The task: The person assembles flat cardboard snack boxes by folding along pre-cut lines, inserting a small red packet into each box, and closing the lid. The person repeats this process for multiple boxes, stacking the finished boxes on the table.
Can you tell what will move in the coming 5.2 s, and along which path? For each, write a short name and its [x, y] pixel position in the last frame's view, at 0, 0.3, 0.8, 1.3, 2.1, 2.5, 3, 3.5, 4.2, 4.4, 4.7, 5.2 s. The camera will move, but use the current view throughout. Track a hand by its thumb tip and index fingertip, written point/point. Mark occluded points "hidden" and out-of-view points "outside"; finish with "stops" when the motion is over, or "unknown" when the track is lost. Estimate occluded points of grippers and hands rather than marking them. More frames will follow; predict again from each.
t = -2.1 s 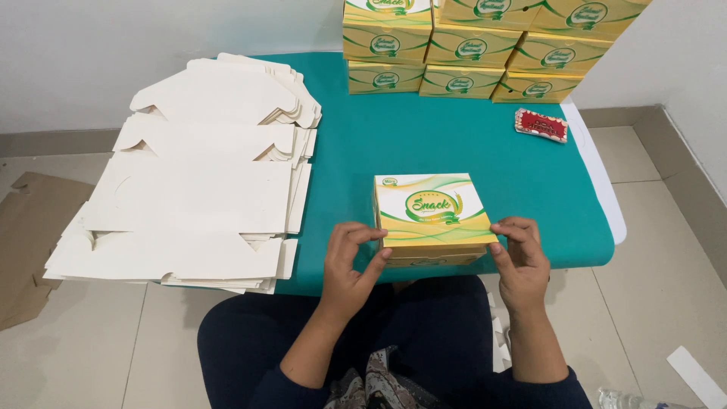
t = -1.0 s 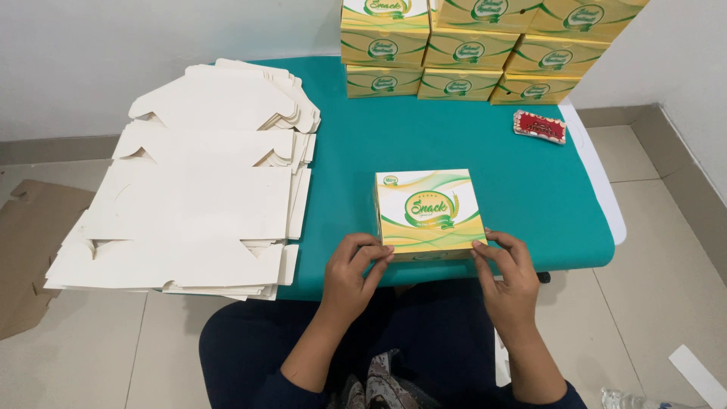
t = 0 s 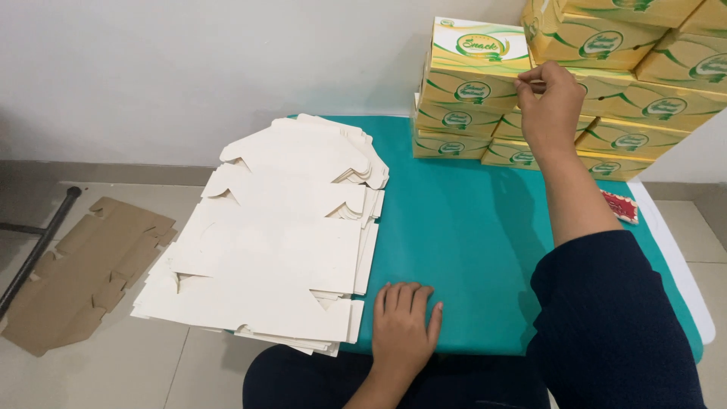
assembled yellow snack box: [477, 62] [474, 60] [480, 90] stops
flat die-cut snack box blank: [270, 233] [270, 233] [270, 233] [279, 241] [281, 236] [394, 262] [474, 282] [491, 268] [487, 266] stops
left hand: [439, 302]/[431, 292] [440, 305]/[431, 292] [420, 347]/[430, 351] [172, 339]/[183, 301] [169, 330]/[175, 322] [321, 374]/[338, 368] [435, 364]/[439, 348] [470, 333]/[468, 301] [480, 360]/[486, 320] [483, 373]/[487, 321] [479, 377]/[488, 324] [507, 367]/[512, 326]
right hand: [520, 79]/[521, 83] [515, 73]/[517, 70] [376, 229]/[371, 215] [305, 357]/[294, 327] [330, 326]/[318, 313] [492, 369]/[478, 354] [561, 376]/[554, 360] [507, 353]/[512, 323] [492, 352]/[492, 320] [498, 352]/[500, 321] [559, 359]/[565, 328] [509, 358]/[511, 323]

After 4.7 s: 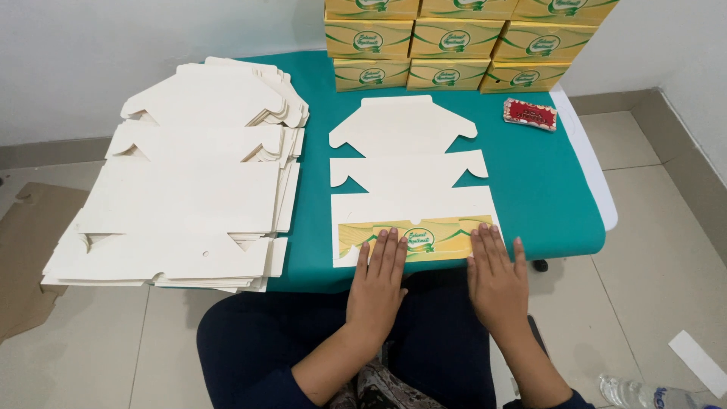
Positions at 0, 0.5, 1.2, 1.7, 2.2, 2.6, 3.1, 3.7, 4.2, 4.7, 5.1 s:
flat die-cut snack box blank: [411, 187] [410, 185] [408, 185] [409, 182] [413, 208] [406, 200] [411, 173] [411, 178] [414, 184] stops
left hand: [406, 289]/[405, 238] [428, 275]/[427, 236] [382, 302]/[384, 250] [404, 274]/[405, 223] [376, 286]/[382, 257] [378, 230]/[374, 228] [369, 160]/[365, 143] [383, 180]/[380, 160] [395, 208]/[394, 186] [434, 271]/[403, 230] [426, 291]/[406, 226]
right hand: [471, 259]/[474, 230] [430, 267]/[427, 235] [434, 270]/[426, 235] [413, 268]/[406, 220] [449, 282]/[429, 262] [465, 232]/[455, 223] [435, 162]/[426, 137] [430, 169]/[425, 155] [392, 244]/[397, 215] [455, 242]/[452, 215] [422, 243]/[420, 221]

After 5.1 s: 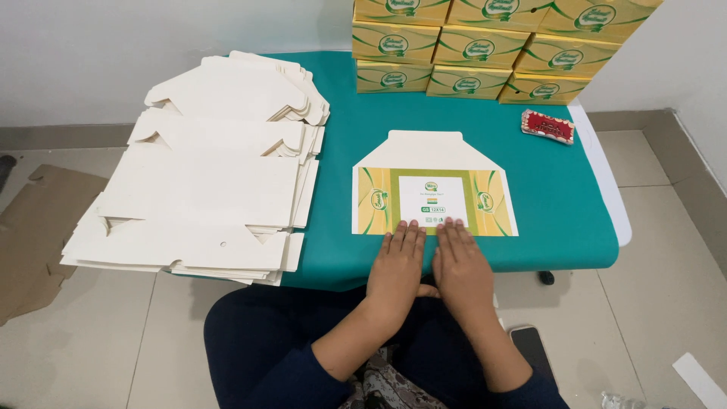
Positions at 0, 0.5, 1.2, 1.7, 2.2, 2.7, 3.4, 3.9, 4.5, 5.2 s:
flat die-cut snack box blank: [432, 189] [432, 189] [435, 190] [446, 196] [437, 183] stops
left hand: [439, 296]/[422, 230] [417, 297]/[386, 233] [397, 238]/[348, 200] [398, 231]/[358, 187] [394, 205]/[349, 165] [427, 283]/[414, 235] [437, 289]/[420, 235] [427, 279]/[409, 238] [393, 276]/[390, 235] [411, 293]/[398, 239]
right hand: [439, 248]/[438, 226] [430, 247]/[428, 231] [481, 245]/[515, 212] [504, 241]/[530, 209] [445, 239]/[442, 226] [419, 248]/[415, 241] [499, 252]/[489, 250] [479, 248]/[471, 248] [406, 256]/[405, 245] [524, 181]/[526, 169]

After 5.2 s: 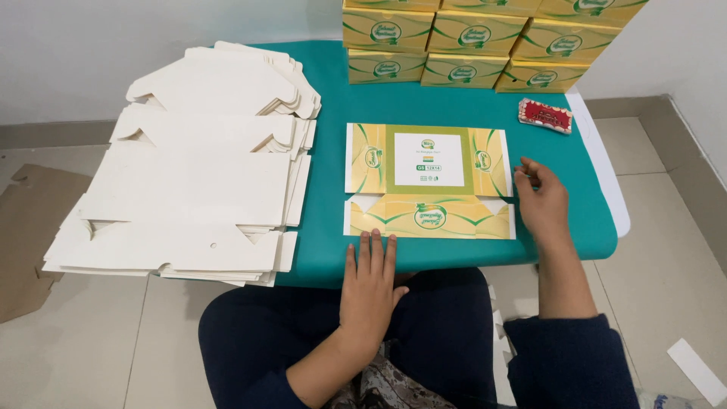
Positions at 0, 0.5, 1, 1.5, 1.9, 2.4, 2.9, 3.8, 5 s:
flat die-cut snack box blank: [428, 180] [510, 114] [458, 188] [450, 188] [448, 185] stops
left hand: [407, 289]/[393, 235] [408, 280]/[386, 228] [365, 254]/[385, 229] [350, 216]/[343, 187] [355, 239]/[356, 219] [361, 254]/[359, 219] [357, 251]/[358, 222] [364, 244]/[376, 219] [373, 248]/[373, 218]
right hand: [521, 172]/[522, 160] [613, 146]/[624, 127] [420, 255]/[405, 237] [409, 249]/[400, 232] [371, 243]/[359, 231] [354, 236]/[355, 221] [363, 250]/[354, 224] [419, 196]/[418, 188] [380, 226]/[381, 224]

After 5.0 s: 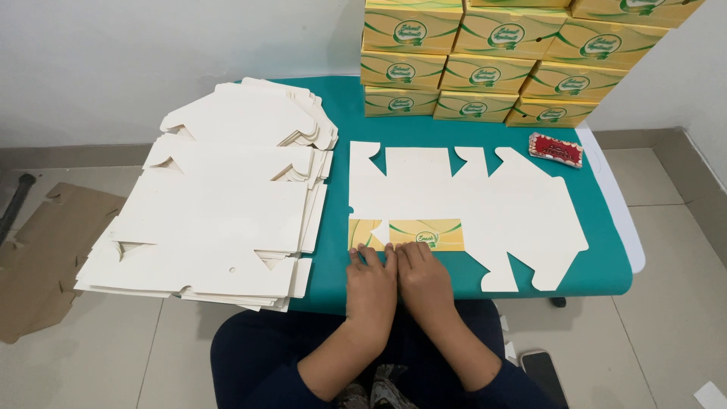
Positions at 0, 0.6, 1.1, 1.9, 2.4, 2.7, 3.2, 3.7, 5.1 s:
left hand: [386, 274]/[387, 245] [401, 269]/[391, 238] [453, 282]/[460, 246] [462, 292]/[465, 256] [462, 291]/[464, 256] [460, 287]/[463, 257] [460, 289]/[463, 255] [460, 289]/[463, 256] [500, 317]/[499, 267]
right hand: [394, 253]/[395, 252] [459, 258]/[449, 253] [459, 292]/[452, 260] [474, 256]/[476, 252] [483, 265]/[483, 268] [495, 265]/[492, 262] [481, 266]/[479, 261] [502, 267]/[501, 260] [532, 250]/[536, 238]

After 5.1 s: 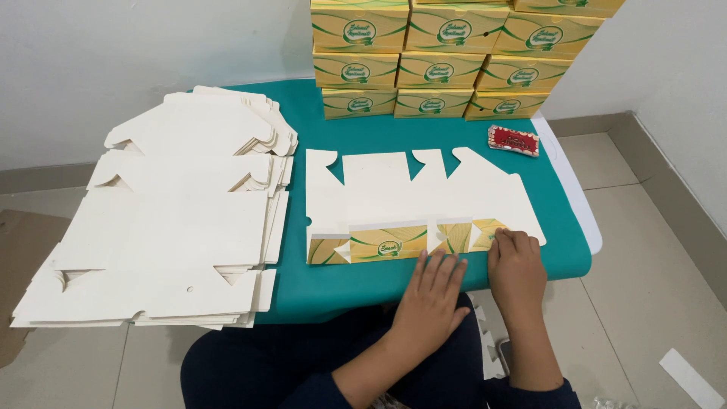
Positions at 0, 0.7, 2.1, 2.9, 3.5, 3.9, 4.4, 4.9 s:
flat die-cut snack box blank: [421, 209] [421, 210] [408, 235] [414, 213] [416, 213] [416, 213] [416, 215] [451, 260]
left hand: [470, 310]/[464, 261] [473, 295]/[470, 249] [386, 302]/[391, 301] [374, 312]/[379, 298] [374, 310]/[372, 313] [376, 309]/[372, 312] [374, 312]/[374, 308] [324, 280]/[326, 258]
right hand: [496, 241]/[500, 229] [530, 250]/[527, 256] [493, 331]/[472, 313] [420, 314]/[406, 303] [404, 319]/[398, 308] [444, 311]/[444, 307] [441, 305]/[436, 293] [439, 317]/[418, 317]

